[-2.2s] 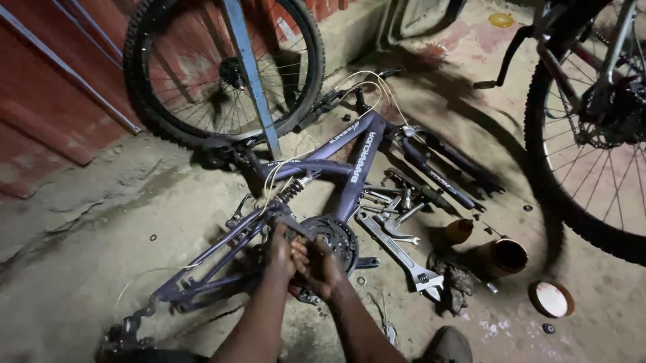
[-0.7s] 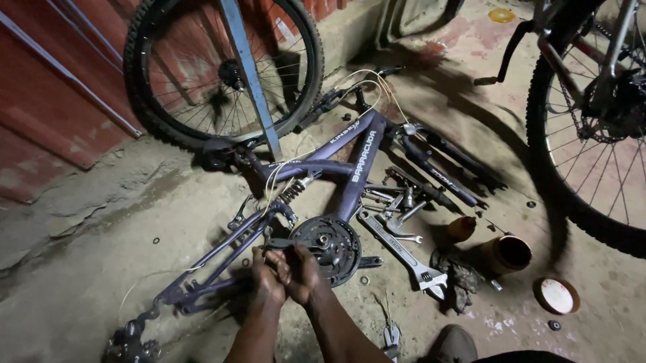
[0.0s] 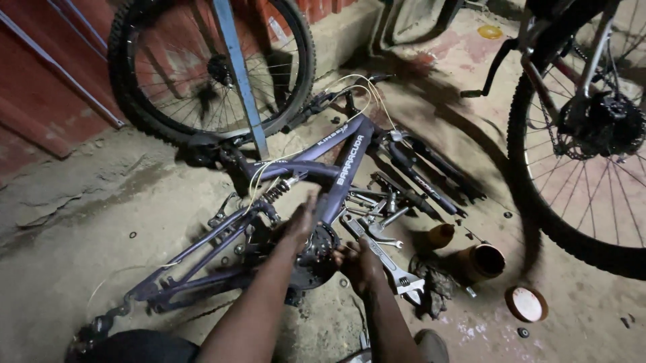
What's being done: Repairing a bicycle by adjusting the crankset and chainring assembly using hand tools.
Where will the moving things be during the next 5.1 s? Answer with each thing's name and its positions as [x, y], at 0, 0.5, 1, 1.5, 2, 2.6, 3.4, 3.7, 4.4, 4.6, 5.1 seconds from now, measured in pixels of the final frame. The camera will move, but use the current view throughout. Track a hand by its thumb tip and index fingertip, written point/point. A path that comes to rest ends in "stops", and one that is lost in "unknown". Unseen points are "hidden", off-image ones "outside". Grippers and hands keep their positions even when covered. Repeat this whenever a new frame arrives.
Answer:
dark flat wrench: [341, 249] [323, 270] [268, 252] [317, 212] [320, 269] [276, 240] [334, 256] [286, 251] [282, 241] [316, 215] [314, 282]
left hand: [314, 191]/[324, 214] [321, 243]/[332, 241] [238, 253]/[272, 253] [299, 202]/[311, 216] [321, 238]/[328, 230] [244, 241]/[268, 245] [330, 247]/[330, 259] [279, 238]/[285, 242] [281, 232]/[285, 238] [308, 225]/[315, 228] [295, 236]/[291, 232]
right hand: [360, 237]/[347, 243] [333, 253]/[318, 272] [280, 243]/[268, 255] [335, 216]/[329, 217] [319, 266]/[311, 289] [273, 253]/[264, 259] [332, 256]/[327, 264] [318, 247]/[286, 244] [322, 251]/[315, 250] [341, 255]/[336, 256] [323, 272]/[315, 283]

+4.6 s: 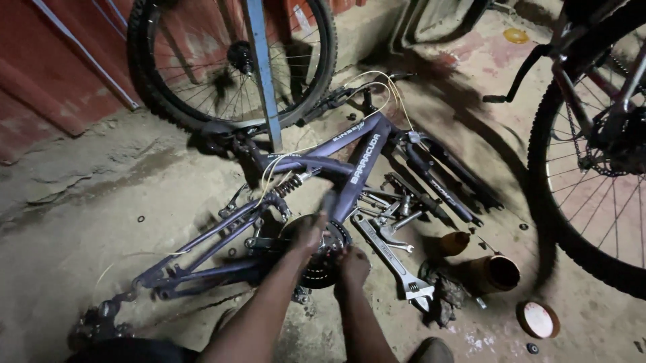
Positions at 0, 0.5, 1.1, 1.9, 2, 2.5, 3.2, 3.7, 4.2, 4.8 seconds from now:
dark flat wrench: [328, 209] [323, 274] [296, 223] [317, 259] [305, 253] [293, 208] [335, 227] [319, 254] [313, 255] [311, 255]
left hand: [320, 218]/[326, 221] [306, 228]/[303, 223] [261, 209]/[294, 219] [311, 227]/[320, 226] [298, 229]/[300, 228] [279, 196]/[284, 199] [317, 220]/[315, 217] [299, 247]/[292, 236] [297, 245]/[282, 235] [297, 243]/[278, 232]
right hand: [349, 249]/[343, 250] [332, 265]/[324, 275] [323, 233]/[309, 236] [320, 257]/[311, 266] [309, 251]/[300, 257] [294, 225]/[292, 229] [343, 236]/[329, 227] [319, 258]/[324, 245] [309, 255]/[288, 271] [316, 256]/[291, 274]

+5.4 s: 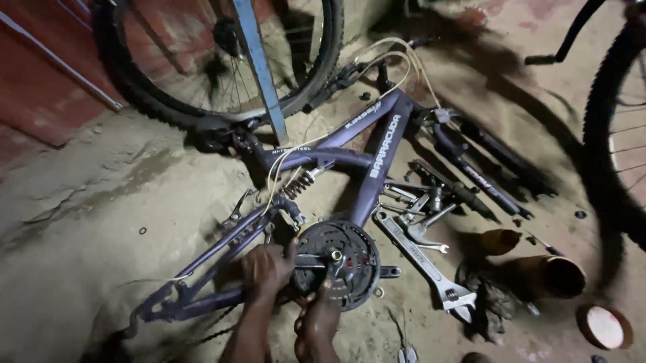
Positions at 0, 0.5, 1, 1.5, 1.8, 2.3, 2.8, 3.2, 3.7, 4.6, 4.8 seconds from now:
dark flat wrench: [331, 277] [329, 278] [327, 279] [311, 294] [314, 271] [333, 255] [329, 260] [332, 262] [335, 257] [300, 246] [316, 218]
left hand: [292, 244]/[275, 253] [282, 238]/[273, 245] [288, 240]/[285, 253] [317, 240]/[314, 245] [315, 237]/[314, 235] [325, 230]/[327, 231] [331, 238]/[326, 238] [331, 242]/[323, 240] [334, 240]/[328, 242] [286, 229]/[282, 234] [303, 199]/[298, 202]

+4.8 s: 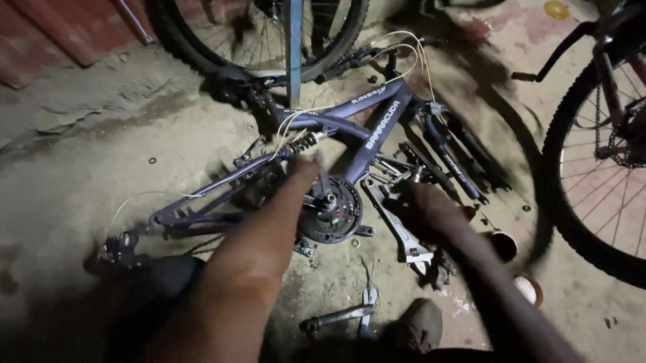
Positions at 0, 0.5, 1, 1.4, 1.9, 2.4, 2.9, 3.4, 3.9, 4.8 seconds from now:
dark flat wrench: [322, 179] [336, 219] [314, 216] [304, 180] [349, 208] [315, 215] [336, 210] [354, 204] [334, 234] [331, 225]
left hand: [314, 160]/[308, 163] [352, 247]/[350, 230] [289, 213]/[301, 215] [304, 180]/[302, 183] [319, 147]/[317, 161] [254, 103]/[262, 108] [314, 56]/[319, 65] [301, 55]/[295, 74] [322, 67]/[313, 81] [316, 80]/[308, 86]
right hand: [388, 207]/[392, 195] [383, 215]/[387, 200] [356, 223]/[356, 210] [326, 212]/[320, 212] [341, 219]/[347, 211] [307, 255]/[307, 232] [289, 197]/[291, 192] [362, 196]/[373, 203] [329, 261]/[337, 262] [319, 270]/[324, 256]

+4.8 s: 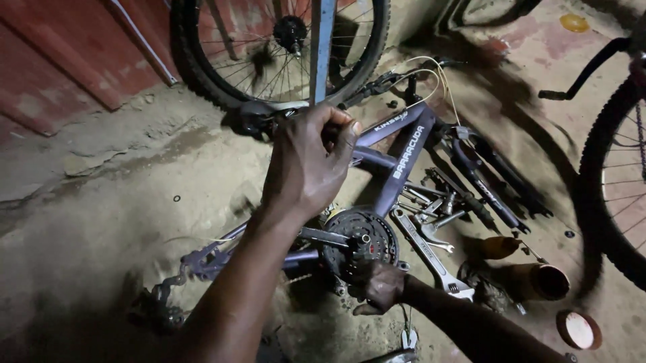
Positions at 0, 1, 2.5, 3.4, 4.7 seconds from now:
dark flat wrench: [361, 262] [346, 248] [352, 250] [367, 257] [338, 248]
left hand: [353, 132]/[345, 137] [305, 219]/[304, 206] [296, 212]/[301, 212] [328, 241]/[319, 229] [319, 230]/[315, 230]
right hand: [353, 312]/[356, 295] [309, 276]/[310, 262] [346, 292]/[340, 283] [370, 259]/[359, 261] [357, 247]/[338, 241]

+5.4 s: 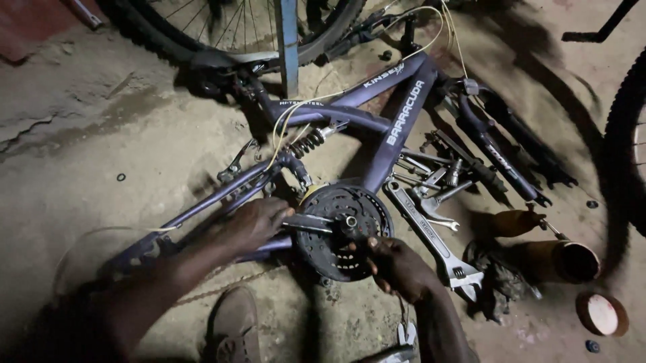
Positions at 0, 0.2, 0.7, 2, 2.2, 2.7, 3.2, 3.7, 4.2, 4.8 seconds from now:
dark flat wrench: [361, 242] [357, 242] [371, 234] [361, 239] [357, 240] [350, 241] [346, 240] [327, 240] [327, 235] [321, 231]
left hand: [287, 215]/[285, 217] [286, 216]/[280, 221] [295, 221]/[280, 224] [315, 237]/[296, 210] [317, 237]/[283, 225] [316, 226]/[286, 215] [315, 236]/[291, 214] [300, 201]/[294, 200] [299, 194]/[281, 213] [295, 223]/[288, 234]
right hand: [372, 238]/[352, 252] [367, 244]/[353, 250] [379, 239]/[369, 246] [367, 243]/[361, 253] [363, 244]/[361, 256] [356, 241]/[350, 258] [355, 243]/[345, 256] [335, 233]/[317, 236] [338, 232]/[317, 226] [343, 230]/[316, 227]

